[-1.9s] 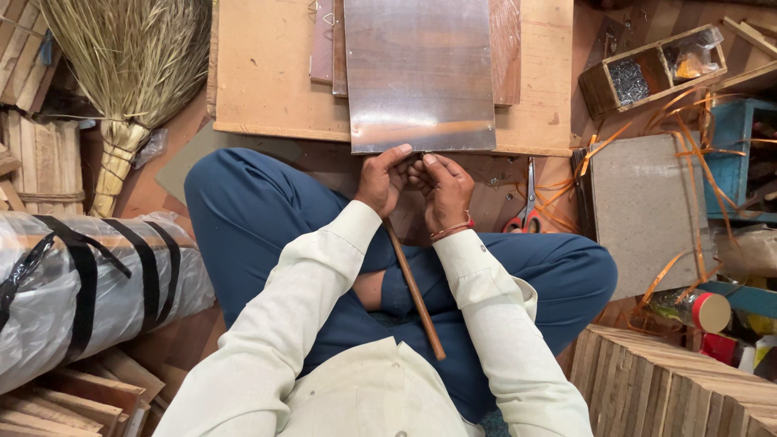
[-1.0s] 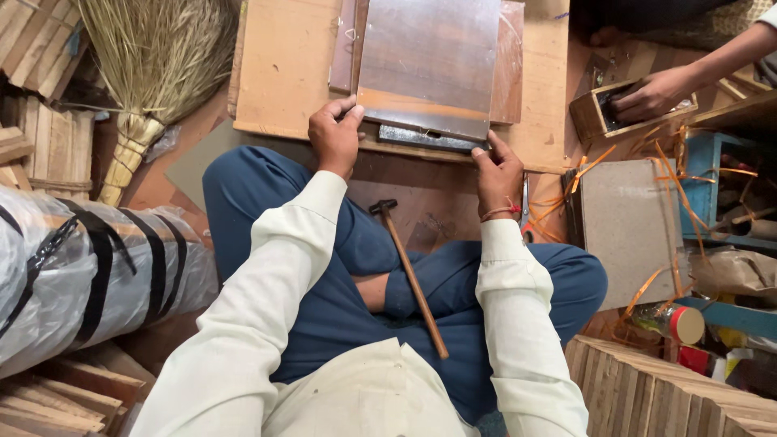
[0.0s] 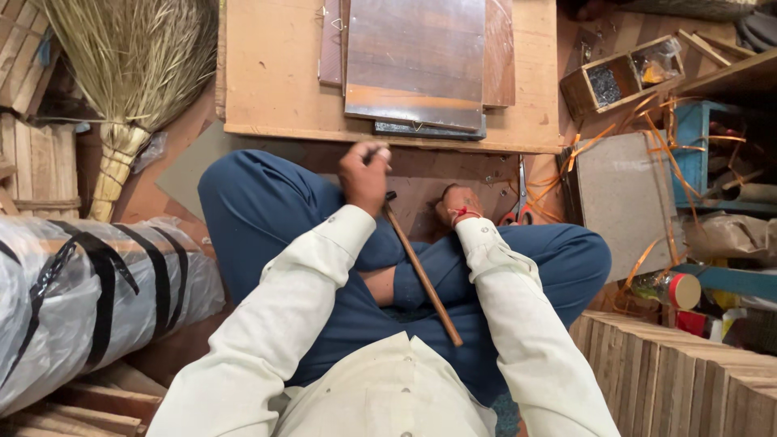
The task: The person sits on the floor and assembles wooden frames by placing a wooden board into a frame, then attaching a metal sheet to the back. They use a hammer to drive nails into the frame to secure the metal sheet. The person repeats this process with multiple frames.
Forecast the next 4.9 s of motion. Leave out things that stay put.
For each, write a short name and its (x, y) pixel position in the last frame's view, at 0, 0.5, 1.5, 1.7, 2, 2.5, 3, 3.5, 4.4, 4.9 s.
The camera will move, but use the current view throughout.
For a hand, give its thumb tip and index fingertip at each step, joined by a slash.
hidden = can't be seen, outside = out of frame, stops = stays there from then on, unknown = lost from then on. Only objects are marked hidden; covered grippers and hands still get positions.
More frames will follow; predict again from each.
wooden-handled hammer: (421, 267) (421, 267) (410, 256) (437, 243) (458, 201) (469, 186) (489, 182) (460, 193) (454, 189) (484, 175)
left hand: (385, 153)/(386, 148) (430, 191)/(431, 185) (407, 114)/(412, 116) (409, 117)/(414, 117) (410, 119)/(415, 119) (413, 118)/(415, 118) (412, 118)/(413, 117) (418, 122)/(415, 118) (411, 112)/(414, 114) (406, 106)/(411, 107)
right hand: (443, 202)/(446, 201) (434, 193)/(437, 187) (403, 256)/(398, 250) (426, 276)/(428, 252) (451, 243)/(453, 229) (465, 237)/(472, 215) (476, 237)/(486, 217) (453, 234)/(456, 221) (461, 226)/(469, 202) (482, 222)/(492, 198)

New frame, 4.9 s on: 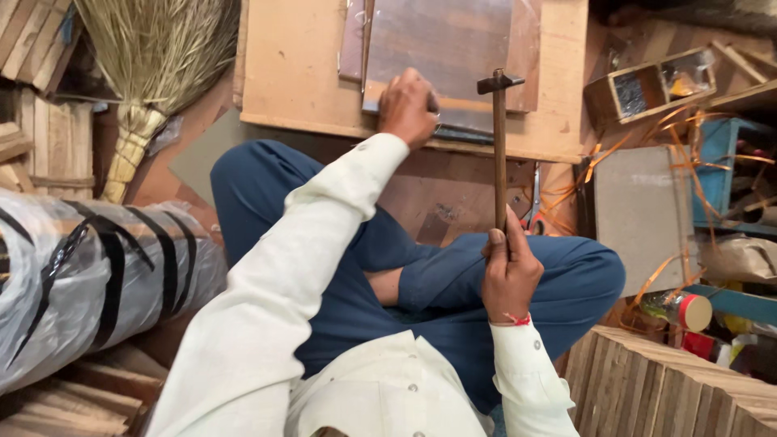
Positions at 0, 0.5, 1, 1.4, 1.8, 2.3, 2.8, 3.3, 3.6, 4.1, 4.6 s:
glossy dark brown framed panel: (439, 51) (439, 51) (439, 51) (439, 51) (442, 43) (448, 16) (442, 11) (444, 6) outside outside (438, 97)
wooden-handled hammer: (500, 182) (513, 165) (515, 176) (477, 219) (417, 250) (405, 255) stops
left hand: (424, 105)/(430, 106) (416, 103)/(422, 105) (419, 108)/(424, 107) (429, 133)/(428, 106) (439, 130)/(432, 118) (425, 82)/(433, 84) outside (375, 62)/(365, 58) (406, 9)/(409, 12) outside (372, 125)/(392, 118)
right hand: (494, 229)/(505, 205) (503, 229)/(511, 204) (500, 234)/(509, 210) (472, 259)/(468, 243) (419, 260)/(406, 257) (422, 253)/(426, 236) (450, 236)/(443, 223) (452, 237)/(444, 224) (451, 234)/(443, 222) (470, 205)/(459, 189) (531, 171)/(532, 143)

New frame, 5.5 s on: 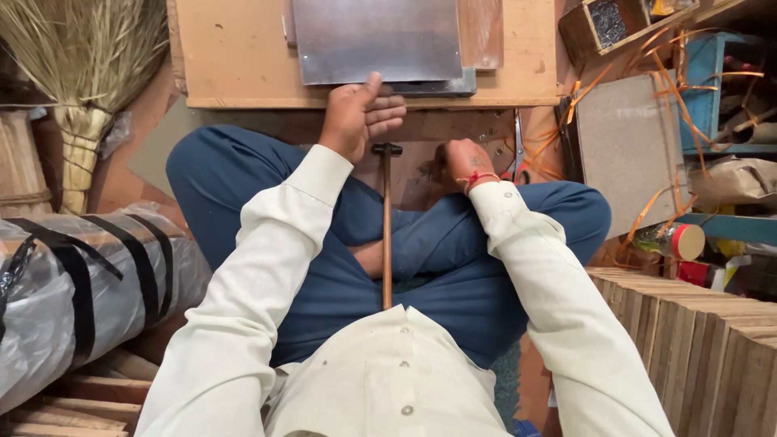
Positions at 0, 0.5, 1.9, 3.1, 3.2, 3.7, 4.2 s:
wooden-handled hammer: (387, 225) (387, 225) (387, 225) (436, 150) (433, 147) (437, 138) (463, 121)
left hand: (371, 74)/(382, 87) (328, 70)/(310, 58) (367, 86)/(373, 83) (376, 58)/(380, 55) (376, 56)/(380, 55) (381, 56)/(383, 58) (366, 45)/(374, 47)
right hand: (443, 168)/(442, 161) (434, 161)/(433, 158) (385, 179)/(393, 170) (438, 212)/(439, 195) (437, 208)/(439, 190) (443, 203)/(449, 181) (459, 201)/(467, 177)

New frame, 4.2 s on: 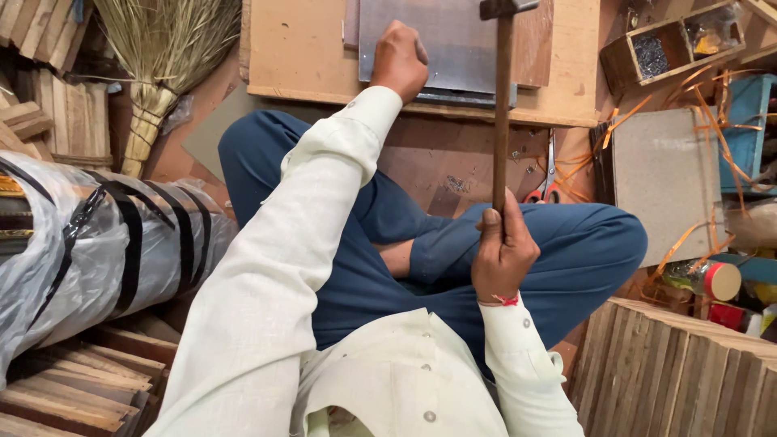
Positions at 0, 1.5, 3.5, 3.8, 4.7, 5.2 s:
glossy dark brown framed panel: (433, 24) outside hidden hidden hidden hidden
wooden-handled hammer: (500, 134) (434, 216) (417, 238) stops
left hand: (413, 60)/(420, 62) (386, 65)/(363, 52) (302, 68)/(293, 42) (285, 73)/(274, 46) (372, 108)/(366, 91) unknown
right hand: (490, 210)/(499, 187) (443, 249)/(430, 244) unknown

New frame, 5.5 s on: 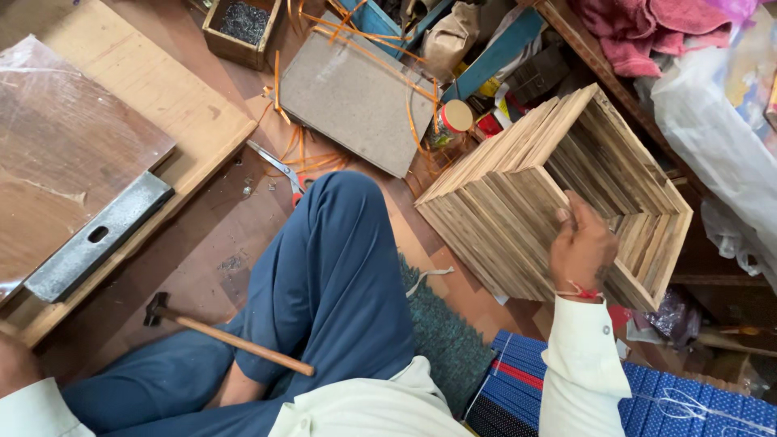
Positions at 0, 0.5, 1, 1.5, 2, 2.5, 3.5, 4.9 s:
rectangular wooden frame: (613, 197) (260, 99) (26, 177) (38, 181) (16, 195) (17, 194) hidden (99, 239)
pale wood-grain board with grey back: (358, 97) (358, 97) (358, 97) (358, 97) (351, 101) (253, 83) outside outside
right hand: (568, 212)/(574, 191) (281, 230)/(243, 213) (287, 131)/(288, 113) (400, 148)/(414, 150) (414, 158)/(416, 160) (384, 146)/(384, 142) (207, 172)/(204, 152) (182, 174)/(172, 157)

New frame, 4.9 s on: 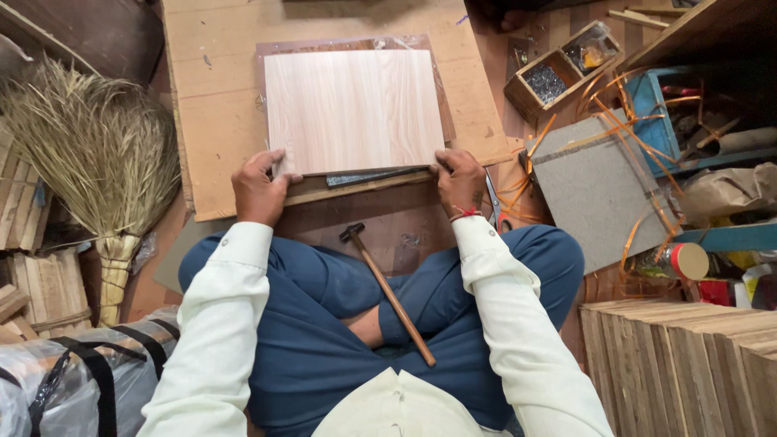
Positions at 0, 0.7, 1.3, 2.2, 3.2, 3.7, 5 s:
wooden-handled hammer: (391, 295) (391, 295) (391, 295) (391, 295) (391, 295) (401, 293) (444, 216)
rectangular wooden frame: (364, 174) (344, 160) (341, 163) (345, 161) (323, 161) stops
pale wood-grain board with grey back: (353, 112) (334, 100) (335, 119) (337, 108) stops
left hand: (295, 176)/(281, 153) (277, 166)/(264, 143) (387, 221)/(394, 212) (428, 230)/(428, 227) (406, 141)/(412, 141) (410, 147)/(413, 150) (413, 148)/(418, 150)
right hand: (435, 166)/(439, 152) (429, 151)/(423, 143) (427, 152)/(426, 145) (436, 151)/(438, 142) (431, 149)/(427, 143) (387, 265)/(396, 257) (457, 251)/(464, 231)

